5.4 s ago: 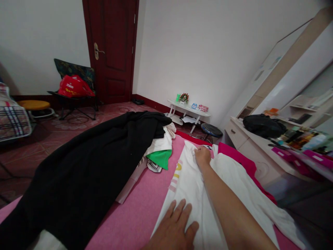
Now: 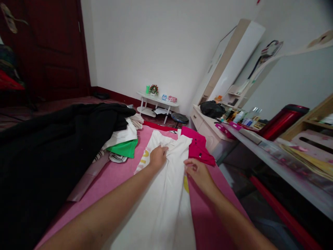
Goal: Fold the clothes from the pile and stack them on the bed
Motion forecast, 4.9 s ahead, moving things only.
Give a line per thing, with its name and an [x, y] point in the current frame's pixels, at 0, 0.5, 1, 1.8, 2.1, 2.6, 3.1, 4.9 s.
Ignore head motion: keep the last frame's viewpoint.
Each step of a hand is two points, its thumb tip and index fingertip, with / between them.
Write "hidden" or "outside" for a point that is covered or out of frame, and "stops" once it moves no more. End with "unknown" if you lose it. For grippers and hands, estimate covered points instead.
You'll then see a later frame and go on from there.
white shirt with yellow and pink lettering: [168, 182] [164, 177] [165, 176] [162, 184] [161, 184] [156, 199] [157, 207] [158, 207]
left hand: [165, 153]/[169, 149] [175, 162]/[182, 158] [160, 149]/[155, 139] [159, 154]/[169, 145] [152, 151]/[159, 148] [146, 161]/[156, 156] unknown

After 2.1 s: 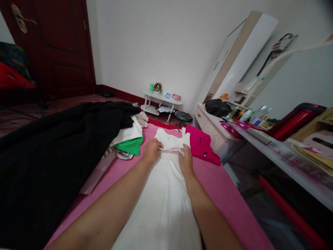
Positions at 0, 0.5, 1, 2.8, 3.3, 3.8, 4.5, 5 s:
white shirt with yellow and pink lettering: [166, 182] [161, 196] [164, 204] [165, 204] [166, 199] [168, 196] [167, 195] [166, 191]
left hand: [158, 150]/[164, 147] [152, 158]/[161, 154] unknown
right hand: [181, 154]/[182, 144] [174, 161]/[172, 152] [201, 232]/[195, 224] outside unknown

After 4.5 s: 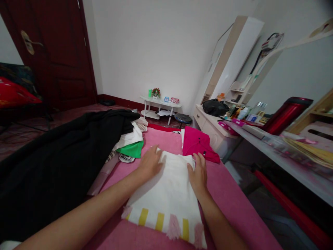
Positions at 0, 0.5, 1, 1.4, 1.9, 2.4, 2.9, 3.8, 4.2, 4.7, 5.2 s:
white shirt with yellow and pink lettering: [168, 193] [168, 190] [176, 144] [171, 166] [170, 170] [175, 168] [173, 163] [196, 137] [199, 141] [195, 140] [196, 142]
left hand: [161, 166]/[164, 153] [167, 165]/[163, 153] [171, 119]/[163, 104] [144, 175]/[156, 176] [154, 165]/[147, 162] [173, 179]/[175, 174] [172, 174]/[176, 174] [164, 166]/[169, 168] [164, 166]/[168, 168] [164, 168]/[168, 170] [164, 176]/[170, 175]
right hand: [189, 163]/[192, 154] [184, 163]/[187, 156] [203, 125]/[202, 123] [198, 187]/[192, 183] [190, 172]/[196, 172] [183, 165]/[184, 162] [177, 161]/[178, 165] [195, 139]/[197, 140] [211, 141]/[212, 142] [187, 150]/[192, 143] [187, 164]/[192, 158]

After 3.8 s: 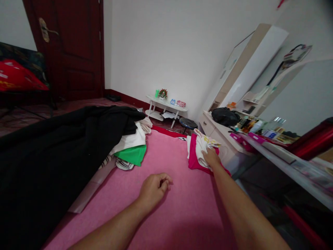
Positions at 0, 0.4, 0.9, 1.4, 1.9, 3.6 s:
white shirt with yellow and pink lettering: [204, 149] [208, 153] [208, 155] [216, 164] stops
black long-sleeved top: [60, 160] [60, 160] [60, 160] [60, 160] [36, 186] [91, 190]
left hand: [168, 182]/[172, 185] [167, 182]/[172, 185] [167, 185]/[172, 187] [167, 194]/[173, 194] [99, 128]/[104, 114] [149, 184]/[155, 176]
right hand: [203, 150]/[204, 151] [221, 156]/[222, 156] [193, 163]/[199, 154] [193, 179]/[198, 172] [193, 182]/[198, 174] unknown

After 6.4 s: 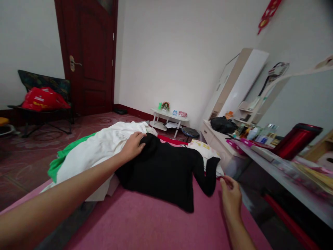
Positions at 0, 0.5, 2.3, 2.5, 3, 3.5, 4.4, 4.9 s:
black long-sleeved top: [164, 172] [161, 173] [163, 204] [161, 204] [161, 206] [161, 206] [163, 203] [168, 201]
left hand: [145, 142]/[147, 135] [125, 171]/[131, 156] [138, 193]/[137, 195] [115, 221]/[121, 201] [113, 215]/[125, 199] [120, 229]/[126, 222] [168, 178]/[167, 168] [168, 178]/[167, 168]
right hand: [222, 174]/[225, 173] [188, 193]/[190, 199] [205, 183]/[207, 180] [202, 191]/[203, 186] [205, 211]/[201, 205] [214, 202]/[212, 201] [208, 170]/[210, 168] [197, 158]/[197, 150]

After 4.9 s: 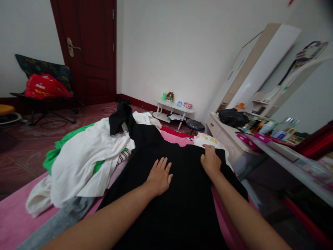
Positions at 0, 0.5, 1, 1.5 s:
black long-sleeved top: [172, 198] [170, 196] [167, 205] [161, 202]
right hand: [205, 154]/[204, 145] [205, 156]/[207, 149] [184, 171]/[185, 163] [176, 169]/[175, 163]

